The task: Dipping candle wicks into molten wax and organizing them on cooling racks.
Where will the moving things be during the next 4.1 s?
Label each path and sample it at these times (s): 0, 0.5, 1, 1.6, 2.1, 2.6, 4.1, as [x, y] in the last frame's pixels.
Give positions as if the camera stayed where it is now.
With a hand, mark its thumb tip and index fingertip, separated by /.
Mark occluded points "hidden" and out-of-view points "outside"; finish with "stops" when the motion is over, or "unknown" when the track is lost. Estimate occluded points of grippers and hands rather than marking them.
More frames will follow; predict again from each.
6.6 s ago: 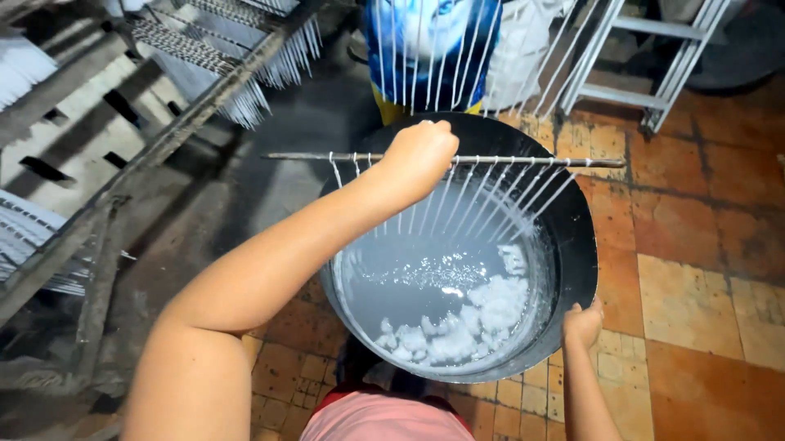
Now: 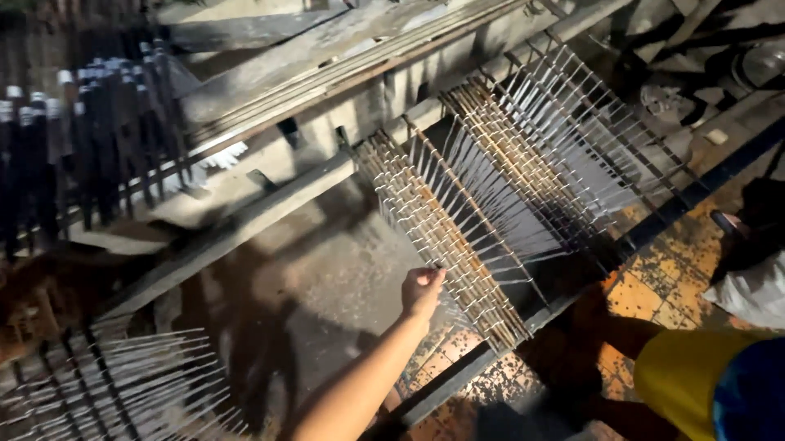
wooden rod with hanging white wicks: [421, 254] [373, 262] [361, 271] [315, 404] outside hidden hidden
left hand: [448, 269]/[434, 273] [392, 312]/[384, 310] [378, 332]/[370, 329] [309, 424]/[296, 423] unknown

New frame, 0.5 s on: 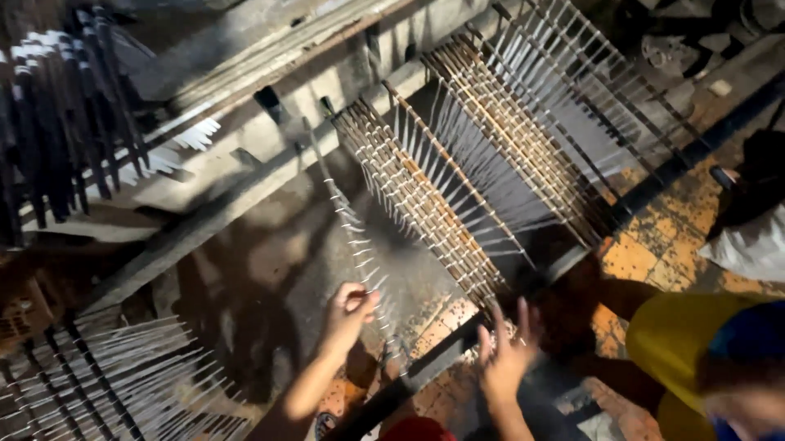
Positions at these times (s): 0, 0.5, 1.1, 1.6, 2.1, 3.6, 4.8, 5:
wooden rod with hanging white wicks: [355, 245] [341, 255] [281, 409] outside hidden hidden outside outside
left hand: [376, 295]/[368, 293] [361, 316]/[354, 314] [276, 429]/[262, 429] outside unknown
right hand: [482, 329]/[493, 307] [464, 307]/[474, 284] [433, 412]/[449, 386] outside unknown

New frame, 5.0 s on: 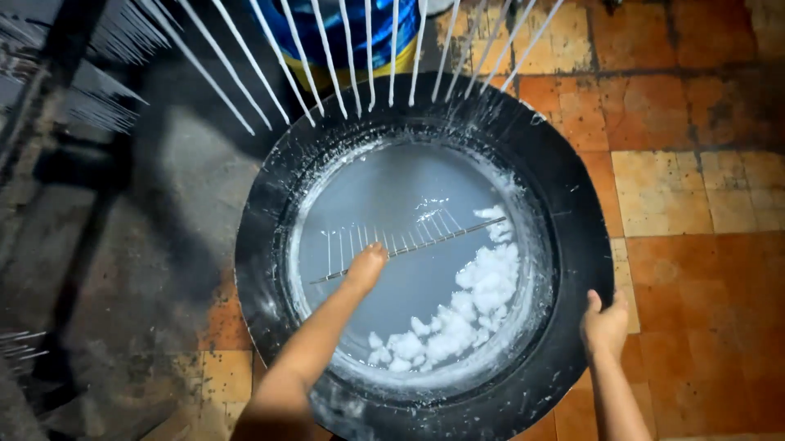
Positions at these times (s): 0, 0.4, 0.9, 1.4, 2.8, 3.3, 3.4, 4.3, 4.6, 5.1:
wooden rod with hanging white wicks: [408, 249] [410, 255] [408, 252] [404, 214] [517, 430] outside outside [463, 308] [418, 232] [407, 247]
left hand: [386, 260]/[381, 259] [383, 266]/[385, 265] [381, 264]/[384, 263] [371, 216]/[370, 223] outside/[373, 434] outside outside [404, 325]/[394, 318] [380, 245]/[374, 240] [383, 260]/[380, 256]
right hand: [591, 291]/[612, 288] [596, 292]/[615, 282] [597, 293]/[612, 284] [587, 283]/[609, 281] [615, 429]/[596, 401] outside/[612, 427] outside/[614, 435] [561, 350]/[590, 304] [582, 286]/[627, 281] [592, 292]/[601, 290]

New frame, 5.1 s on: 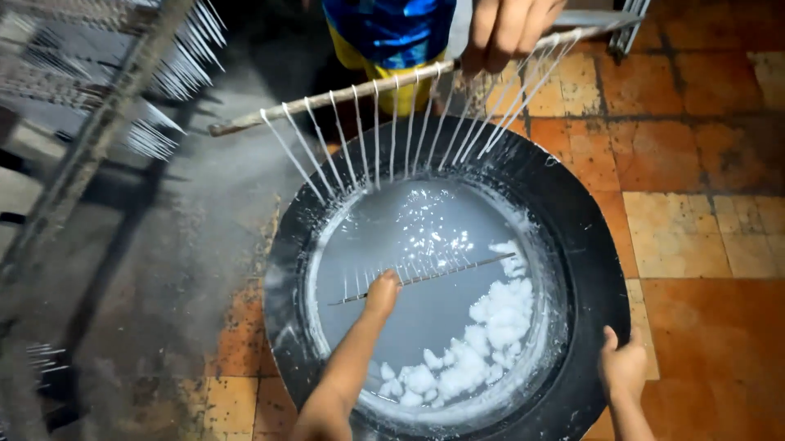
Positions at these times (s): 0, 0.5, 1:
wooden rod with hanging white wicks: [422, 278] [419, 282] [417, 248]
left hand: [398, 290]/[395, 285] [397, 292]/[395, 290] [386, 258]/[383, 256]
right hand: [611, 330]/[620, 329] [611, 333]/[622, 325] [608, 323]/[632, 317]

